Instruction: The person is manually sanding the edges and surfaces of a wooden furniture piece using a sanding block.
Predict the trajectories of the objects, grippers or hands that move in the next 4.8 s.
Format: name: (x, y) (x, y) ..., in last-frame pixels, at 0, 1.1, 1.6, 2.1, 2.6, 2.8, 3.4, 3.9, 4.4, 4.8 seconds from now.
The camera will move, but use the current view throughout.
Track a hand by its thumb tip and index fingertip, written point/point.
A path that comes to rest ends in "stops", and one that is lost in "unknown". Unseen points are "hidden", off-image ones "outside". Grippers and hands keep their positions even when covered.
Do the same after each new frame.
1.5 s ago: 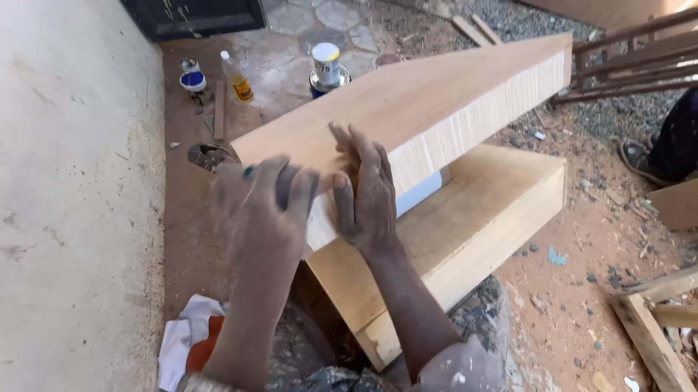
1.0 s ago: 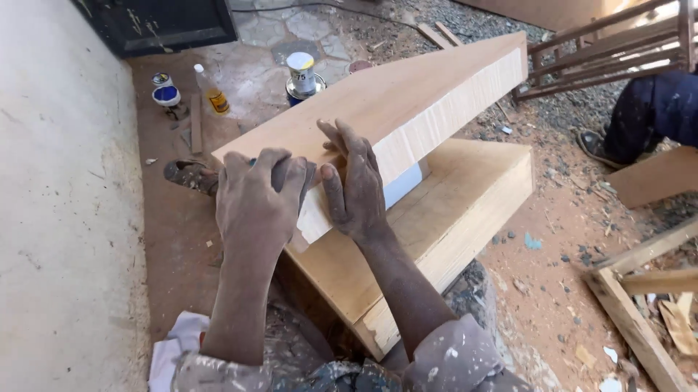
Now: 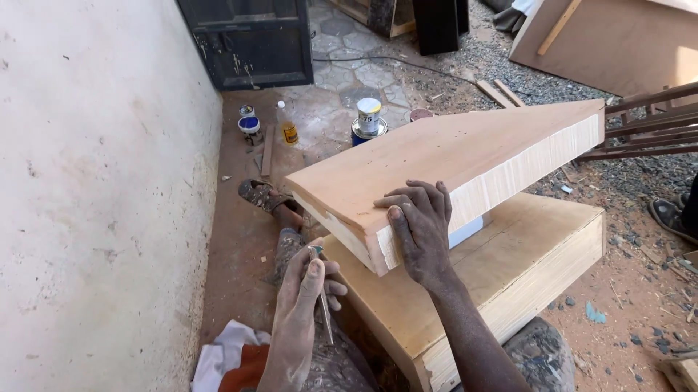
folded dark sandpaper with teal backing: (322, 292) (391, 204) (377, 194) (378, 188) (366, 194) (352, 197) (369, 205) (350, 199) (409, 184) (397, 193)
left hand: (312, 267)/(320, 244) (397, 163)/(383, 167) (365, 148)/(361, 159) (441, 125)/(425, 126) (358, 159)/(353, 153) (412, 138)/(404, 135) (363, 165)/(355, 169) (402, 145)/(393, 136) (413, 150)/(405, 152) (398, 164)/(392, 166)
right hand: (391, 208)/(376, 205) (463, 152)/(427, 178) (476, 153)/(442, 179) (474, 154)/(442, 188) (474, 155)/(436, 184) (467, 157)/(428, 186) (466, 160)/(430, 189) (461, 151)/(430, 182) (470, 154)/(433, 185) (469, 160)/(434, 189)

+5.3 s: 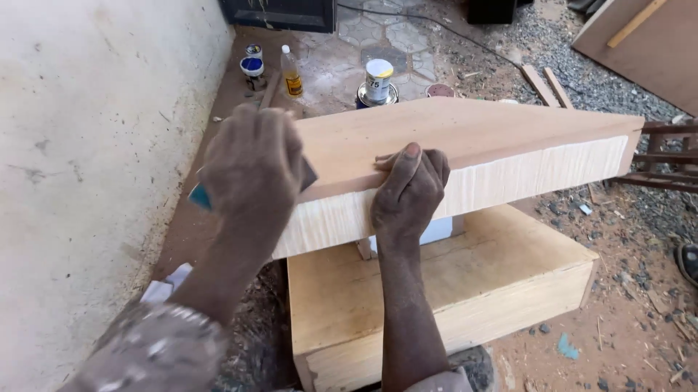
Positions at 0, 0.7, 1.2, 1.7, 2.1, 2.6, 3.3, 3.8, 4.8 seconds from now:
folded dark sandpaper with teal backing: (292, 176) (280, 178) (281, 168) (273, 169) (180, 306) (166, 296) (158, 289) (182, 294) (158, 286)
left hand: (289, 125)/(280, 135) (272, 125)/(265, 128) (386, 125)/(363, 115) (263, 127)/(260, 109) (151, 249)/(177, 258) (148, 252)/(178, 256) (136, 247)/(170, 247) (163, 250)/(189, 250) (104, 262)/(145, 235)
right hand: (419, 149)/(375, 173) (408, 159)/(369, 175) (406, 168)/(370, 188) (407, 174)/(365, 179) (348, 172)/(357, 176) (198, 245)/(240, 178) (197, 247)/(241, 184) (261, 216)/(321, 181) (267, 237)/(325, 209)

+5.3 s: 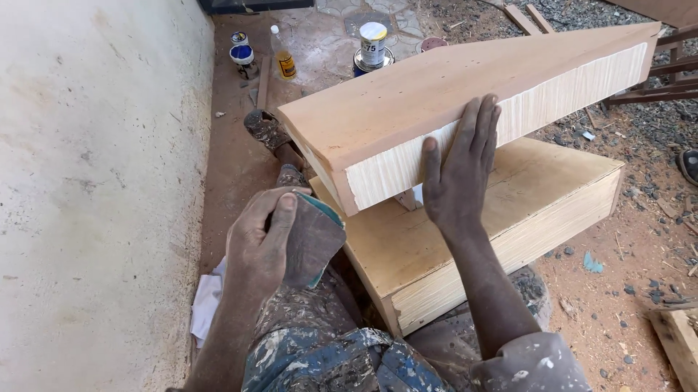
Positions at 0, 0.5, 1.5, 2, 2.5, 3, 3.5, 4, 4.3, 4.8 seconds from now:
folded dark sandpaper with teal backing: (310, 240) (355, 182) (358, 175) (390, 169) (359, 175) (254, 247) (302, 232) (336, 239) (335, 209) (326, 139)
left hand: (291, 202)/(309, 193) (362, 148)/(356, 147) (359, 151)/(343, 148) (387, 133)/(374, 128) (362, 146)/(344, 144) (234, 228)/(224, 234) (287, 220)/(294, 224) (322, 210)/(356, 222) (358, 214)/(358, 210) (332, 145)/(333, 118)
right hand: (427, 140)/(472, 101) (423, 109)/(408, 122) (420, 90)/(403, 102) (414, 100)/(397, 114) (416, 101)/(397, 113) (347, 159)/(378, 107) (379, 134)/(379, 136) (344, 223)/(355, 194) (362, 203)/(354, 177) (379, 103)/(368, 122)

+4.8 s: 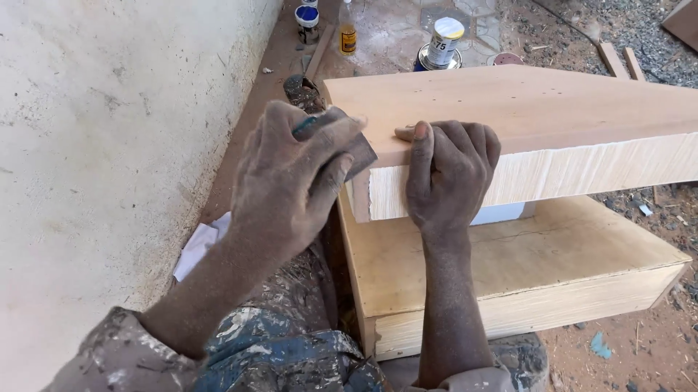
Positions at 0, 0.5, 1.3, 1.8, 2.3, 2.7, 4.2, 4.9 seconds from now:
folded dark sandpaper with teal backing: (342, 148) (345, 135) (393, 131) (356, 139) (399, 115) (362, 140) (402, 117) (408, 118)
left hand: (349, 157)/(358, 126) (364, 164)/(363, 115) (402, 153)/(403, 117) (371, 170)/(367, 118) (398, 153)/(396, 109) (371, 170)/(377, 119) (426, 140)/(418, 103) (427, 145)/(427, 101)
right hand: (420, 123)/(400, 139) (431, 127)/(399, 134) (434, 138)/(406, 147) (445, 136)/(408, 138) (438, 136)/(409, 140) (443, 135)/(408, 138) (453, 134)/(420, 141) (456, 132)/(427, 137)

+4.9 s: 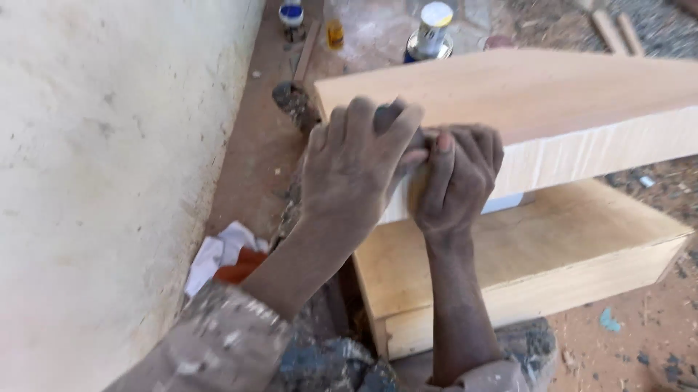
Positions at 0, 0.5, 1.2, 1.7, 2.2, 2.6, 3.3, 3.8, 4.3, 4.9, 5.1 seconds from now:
folded dark sandpaper with teal backing: (397, 126) (346, 147) (268, 237) (268, 250) (266, 254) (269, 251) (255, 246) (241, 219) (284, 201) (301, 231) (302, 215)
left hand: (417, 152)/(414, 109) (377, 169)/(359, 125) (275, 220)/(265, 195) (275, 231)/(269, 209) (272, 231)/(269, 212) (273, 227)/(271, 210) (267, 233)/(257, 202) (278, 222)/(245, 175) (314, 224)/(275, 162) (294, 213)/(290, 190) (322, 190)/(315, 154)
right hand: (442, 141)/(415, 145) (440, 141)/(411, 136) (339, 187)/(402, 139) (421, 158)/(416, 134) (414, 175)/(481, 123) (445, 151)/(524, 137) (508, 150)/(572, 176) (377, 225)/(440, 204) (337, 227)/(372, 190) (300, 248)/(329, 227) (355, 244)/(336, 243)

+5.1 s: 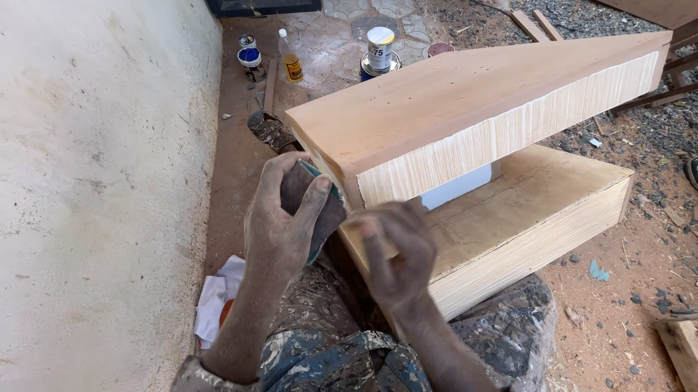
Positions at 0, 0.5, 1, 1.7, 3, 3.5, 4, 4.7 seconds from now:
folded dark sandpaper with teal backing: (313, 207) (355, 171) (365, 156) (373, 159) (374, 150) (347, 173) (388, 159) (395, 149)
left hand: (327, 179)/(312, 154) (369, 158)/(352, 133) (374, 142)/(359, 123) (384, 144)/(363, 128) (383, 134)/(367, 115) (359, 162)/(342, 132) (398, 141)/(380, 120) (395, 142)/(377, 124)
right hand: (365, 221)/(347, 227) (418, 109)/(399, 132) (414, 109)/(397, 130) (414, 108)/(391, 127) (413, 114)/(384, 127) (419, 113)/(389, 133) (418, 107)/(389, 123) (413, 107)/(389, 127)

